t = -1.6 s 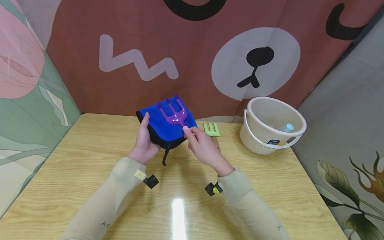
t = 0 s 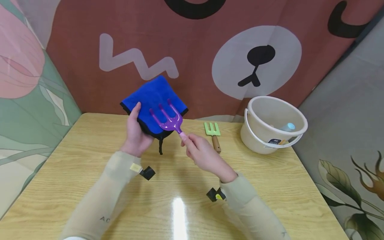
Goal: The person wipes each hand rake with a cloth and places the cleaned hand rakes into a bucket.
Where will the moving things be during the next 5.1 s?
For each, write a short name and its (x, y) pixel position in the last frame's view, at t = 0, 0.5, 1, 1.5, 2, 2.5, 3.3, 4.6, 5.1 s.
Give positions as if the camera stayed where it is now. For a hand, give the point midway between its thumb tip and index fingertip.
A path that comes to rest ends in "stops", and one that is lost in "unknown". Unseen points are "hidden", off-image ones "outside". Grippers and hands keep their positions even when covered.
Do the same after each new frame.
blue cloth with black trim: (155, 107) (165, 111) (171, 114) (178, 121) (179, 124) (174, 121) (160, 111) (144, 106) hidden
purple hand rake with pink handle: (179, 130) (181, 124) (181, 121) (182, 119) (181, 120) (179, 125) (182, 129) (197, 129) hidden
left hand: (145, 100) (154, 102) (161, 105) (173, 115) (172, 115) (162, 112) (151, 104) (134, 100) unknown
right hand: (183, 142) (184, 136) (184, 133) (184, 131) (184, 131) (183, 137) (186, 142) (201, 140) unknown

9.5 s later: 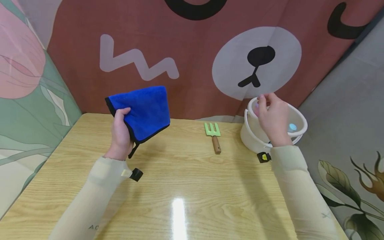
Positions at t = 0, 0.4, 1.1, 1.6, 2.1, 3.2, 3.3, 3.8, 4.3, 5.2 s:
blue cloth with black trim: (142, 113) (142, 112) (146, 113) (149, 114) (148, 116) (150, 114) (149, 114) (148, 110) (166, 110) (175, 121)
green hand rake with wooden handle: (214, 136) (214, 136) (214, 136) (214, 136) (215, 137) (212, 128) (211, 126) (198, 125) (186, 129) (189, 133)
left hand: (132, 105) (131, 104) (139, 107) (140, 108) (140, 109) (142, 107) (142, 106) (143, 105) (165, 109) (183, 129)
right hand: (262, 96) (236, 108) (223, 132) (220, 139) (217, 145) (215, 132) (214, 132) (201, 131) (189, 135) (188, 136)

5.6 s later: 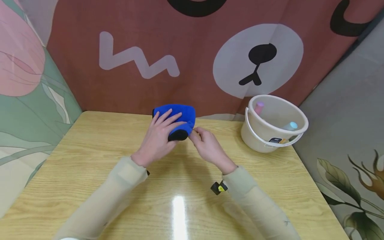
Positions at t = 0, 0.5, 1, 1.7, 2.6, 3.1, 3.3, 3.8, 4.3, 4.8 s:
blue cloth with black trim: (176, 121) (170, 116) (166, 116) (175, 124) (176, 121) (175, 118) (174, 117) (168, 113) (156, 118) (162, 118)
green hand rake with wooden handle: (192, 132) (185, 130) (184, 132) hidden (191, 133) (187, 131) (186, 130) (183, 131) stops
left hand: (183, 130) (174, 124) (166, 121) (177, 132) (181, 129) (181, 126) (178, 123) (172, 114) (151, 108) (150, 110)

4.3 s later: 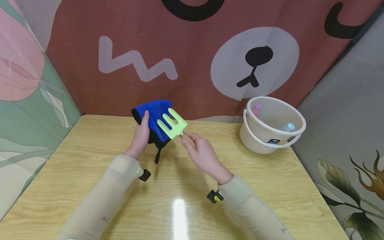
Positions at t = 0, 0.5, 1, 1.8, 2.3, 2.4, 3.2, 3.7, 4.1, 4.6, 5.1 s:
blue cloth with black trim: (154, 121) (161, 120) (166, 123) (177, 132) (175, 132) (174, 131) (163, 121) (151, 112) (147, 110) (152, 112) (155, 113)
green hand rake with wooden handle: (181, 134) (181, 134) (182, 132) (184, 127) (184, 128) (183, 128) (181, 134) stops
left hand: (150, 110) (149, 113) (159, 117) (173, 130) (169, 126) (168, 126) (155, 117) (146, 110) (142, 108) (147, 110) (148, 111)
right hand: (183, 139) (184, 139) (185, 140) (187, 135) (186, 135) (186, 136) (185, 143) (183, 145) (182, 147) (182, 146) (182, 144)

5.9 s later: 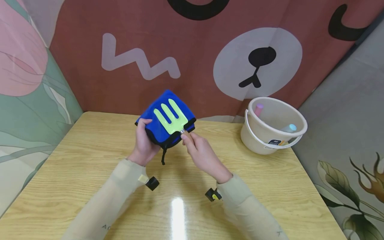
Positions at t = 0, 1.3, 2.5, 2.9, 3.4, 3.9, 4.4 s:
blue cloth with black trim: (166, 119) (176, 128) (170, 125) (156, 114) (128, 102) (112, 107) hidden
green hand rake with wooden handle: (181, 131) (186, 128) (195, 125) (202, 126) (208, 127) (222, 118) hidden
left hand: (157, 115) (173, 126) (168, 125) (154, 117) (126, 105) (115, 108) unknown
right hand: (184, 140) (188, 137) (197, 135) (204, 133) (211, 135) (225, 125) unknown

